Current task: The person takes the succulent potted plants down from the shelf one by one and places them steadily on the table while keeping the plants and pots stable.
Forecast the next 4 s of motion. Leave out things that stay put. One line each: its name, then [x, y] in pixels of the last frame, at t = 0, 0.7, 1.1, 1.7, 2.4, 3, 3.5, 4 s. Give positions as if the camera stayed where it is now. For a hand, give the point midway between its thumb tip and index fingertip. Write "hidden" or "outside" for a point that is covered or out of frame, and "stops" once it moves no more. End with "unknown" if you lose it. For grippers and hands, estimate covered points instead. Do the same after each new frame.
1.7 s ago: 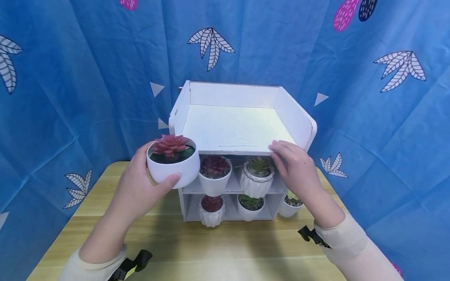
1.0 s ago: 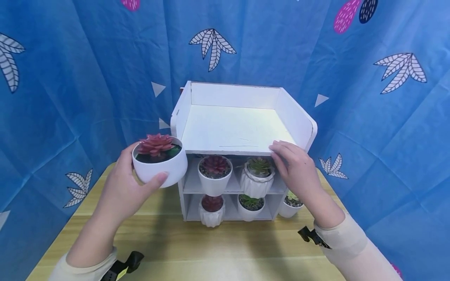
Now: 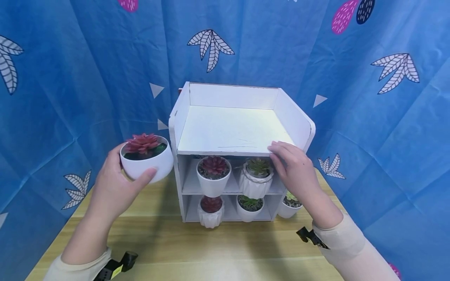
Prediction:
round white pot with red succulent: [146, 158] [148, 160] [150, 162] [153, 166] [157, 175] [158, 180] [161, 184] [164, 188]
left hand: [137, 155] [138, 157] [140, 161] [144, 164] [150, 174] [152, 181] [155, 185] [159, 189]

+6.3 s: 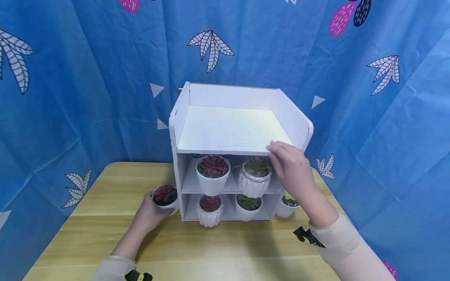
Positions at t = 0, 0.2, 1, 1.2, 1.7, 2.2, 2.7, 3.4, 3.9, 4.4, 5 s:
left hand: [161, 200] [162, 200] [159, 200] [158, 197] [157, 190] [159, 182] [163, 171] [167, 161] [167, 155] [175, 153] [189, 152]

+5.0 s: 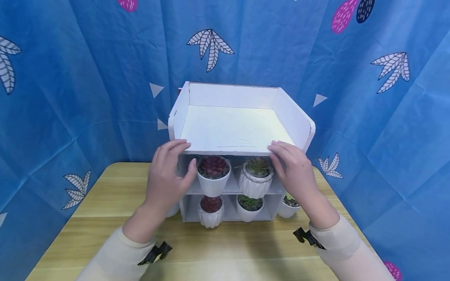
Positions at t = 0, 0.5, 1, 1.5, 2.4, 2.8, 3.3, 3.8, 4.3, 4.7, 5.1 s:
left hand: [187, 152] [201, 150] [212, 152] [215, 152] stops

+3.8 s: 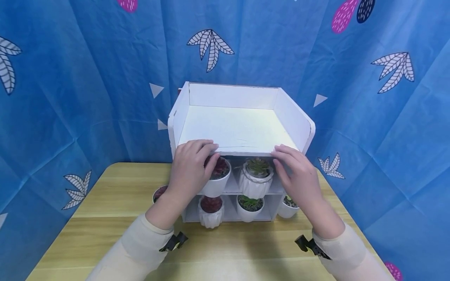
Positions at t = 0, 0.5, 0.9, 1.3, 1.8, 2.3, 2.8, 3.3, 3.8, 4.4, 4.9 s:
right hand: [271, 158] [272, 161] [272, 162] [271, 166] [267, 169] [264, 171] [263, 172] [261, 171] stops

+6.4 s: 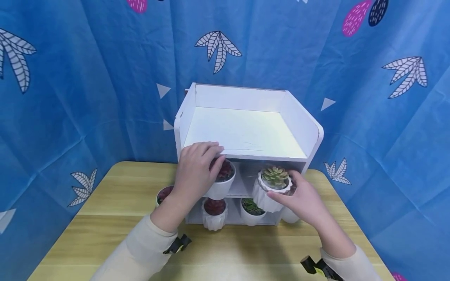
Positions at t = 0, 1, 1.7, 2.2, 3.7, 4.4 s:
ribbed white pot with green succulent: [272, 189] [286, 193] [292, 195] [299, 196] [327, 198] [331, 196]
right hand: [274, 182] [287, 184] [295, 188] [302, 187] [333, 190] [339, 189]

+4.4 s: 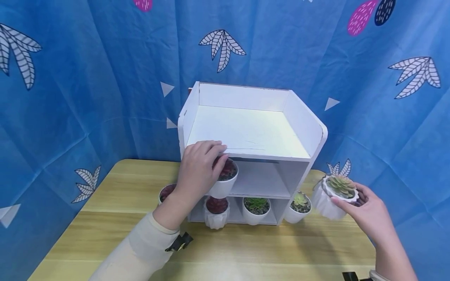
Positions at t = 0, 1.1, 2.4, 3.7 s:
ribbed white pot with green succulent: [335, 197] [334, 200] [326, 208] [321, 213]
right hand: [343, 190] [340, 196] [331, 204] [325, 209]

